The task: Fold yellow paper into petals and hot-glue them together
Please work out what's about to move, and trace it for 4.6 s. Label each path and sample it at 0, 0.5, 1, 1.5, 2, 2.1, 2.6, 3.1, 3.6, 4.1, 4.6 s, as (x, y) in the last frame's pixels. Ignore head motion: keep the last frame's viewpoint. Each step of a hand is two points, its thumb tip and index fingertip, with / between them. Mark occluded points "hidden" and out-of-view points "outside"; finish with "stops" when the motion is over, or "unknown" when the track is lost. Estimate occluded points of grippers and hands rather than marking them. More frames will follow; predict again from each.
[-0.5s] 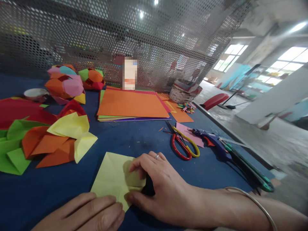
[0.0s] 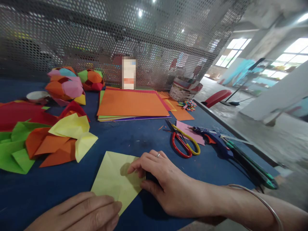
yellow paper square: (118, 180) (117, 186) (117, 186) (122, 185) (125, 183) (125, 182) (125, 182) (123, 179) (121, 180) (119, 182) (122, 184)
right hand: (145, 181)/(130, 176) (146, 205)/(122, 214) (145, 204)/(122, 213) (142, 225)/(118, 224) outside/(119, 227) outside/(119, 227) outside/(119, 228) outside/(110, 223) outside/(111, 225) outside/(113, 228) outside/(117, 225)

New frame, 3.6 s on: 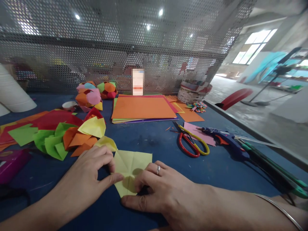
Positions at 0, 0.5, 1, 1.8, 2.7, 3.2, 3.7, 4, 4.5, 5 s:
yellow paper square: (131, 171) (129, 172) (131, 175) (131, 174) (128, 175) (126, 175) stops
left hand: (124, 174)/(110, 175) (120, 178)/(110, 177) (124, 179)/(119, 186) (125, 180)/(122, 174) (103, 213)/(127, 197) unknown
right hand: outside/(122, 204) outside/(124, 208) (151, 230)/(127, 207) (150, 230)/(121, 207) (144, 188)/(131, 183) (132, 185)/(136, 178) (133, 181)/(139, 182) (134, 178)/(140, 181) stops

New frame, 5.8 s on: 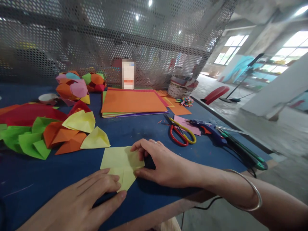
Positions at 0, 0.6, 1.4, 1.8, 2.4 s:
yellow paper square: (121, 167) (124, 165) (131, 159) (137, 168) (133, 168)
left hand: (103, 208)/(124, 199) (107, 199)/(127, 199) (124, 191)/(136, 181) (125, 193)/(134, 182) (129, 205)/(142, 197)
right hand: (138, 173)/(133, 154) (139, 150)/(134, 138) (151, 162)/(149, 168) (152, 193)/(152, 194) (138, 172)/(144, 172)

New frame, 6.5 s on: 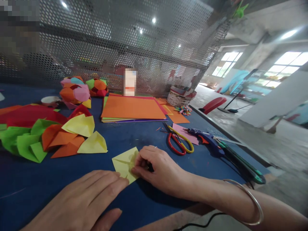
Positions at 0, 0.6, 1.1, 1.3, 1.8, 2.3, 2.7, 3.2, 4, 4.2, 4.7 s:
yellow paper square: (127, 164) (129, 165) (129, 165) (130, 165) (130, 166) (125, 170) (113, 141) (117, 145) (121, 149) (122, 149) (126, 148)
right hand: (134, 170)/(138, 170) (136, 173)/(138, 159) (145, 169)/(140, 156) (132, 180)/(138, 155) (145, 170)/(140, 152) (141, 171)/(139, 163) (115, 151)/(119, 142) (117, 157)/(118, 152) (124, 162)/(121, 157) (124, 162)/(122, 157) (128, 157)/(126, 156)

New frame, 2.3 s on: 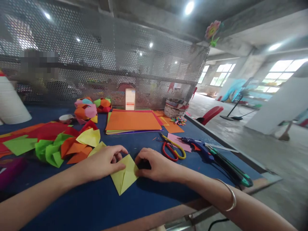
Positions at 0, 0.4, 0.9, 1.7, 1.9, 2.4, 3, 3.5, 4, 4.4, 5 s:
yellow paper square: (125, 174) (116, 148) (119, 151) (122, 154) (122, 154) (125, 154) (121, 162) (119, 155) (121, 146) (122, 148) (127, 144)
left hand: (128, 163)/(127, 159) (119, 146)/(116, 146) (120, 154)/(116, 151) (119, 152)/(123, 139) (118, 152)/(123, 137) (119, 154)/(126, 140) (119, 151)/(123, 148) (119, 142)/(118, 148) (127, 155)/(121, 142) (118, 149)/(118, 136) (120, 152)/(117, 135)
right hand: (138, 175)/(136, 168) (117, 154)/(120, 150) (118, 160)/(119, 158) (123, 162)/(121, 161) (123, 162)/(122, 161) (126, 159)/(125, 160) (123, 165)/(122, 167) (124, 158)/(129, 164) (126, 153)/(127, 156) (123, 157)/(122, 151) (127, 152)/(127, 145)

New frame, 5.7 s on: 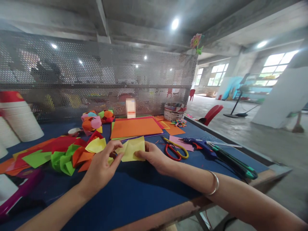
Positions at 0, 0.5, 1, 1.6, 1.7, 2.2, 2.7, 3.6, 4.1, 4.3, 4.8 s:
yellow paper square: (132, 149) (131, 149) (131, 150) (131, 152) (131, 152) (132, 151) (135, 152) (130, 154) (128, 158) (129, 159) (130, 160)
left hand: (124, 153)/(123, 147) (124, 153)/(124, 146) (125, 154)/(126, 145) (124, 153)/(127, 148) (124, 152)/(126, 148) (123, 152)/(126, 148) (126, 154)/(130, 149) (126, 153)/(126, 156) (125, 154)/(125, 158) (127, 156)/(126, 157) (126, 160)/(127, 164)
right hand: (134, 155)/(133, 149) (133, 156)/(130, 148) (134, 158)/(131, 151) (134, 159)/(130, 153) (134, 159)/(129, 154) (133, 159)/(129, 155) (135, 160)/(131, 154) (135, 159)/(130, 155) (136, 162)/(136, 164) (136, 164)/(138, 165) (139, 161)/(134, 158)

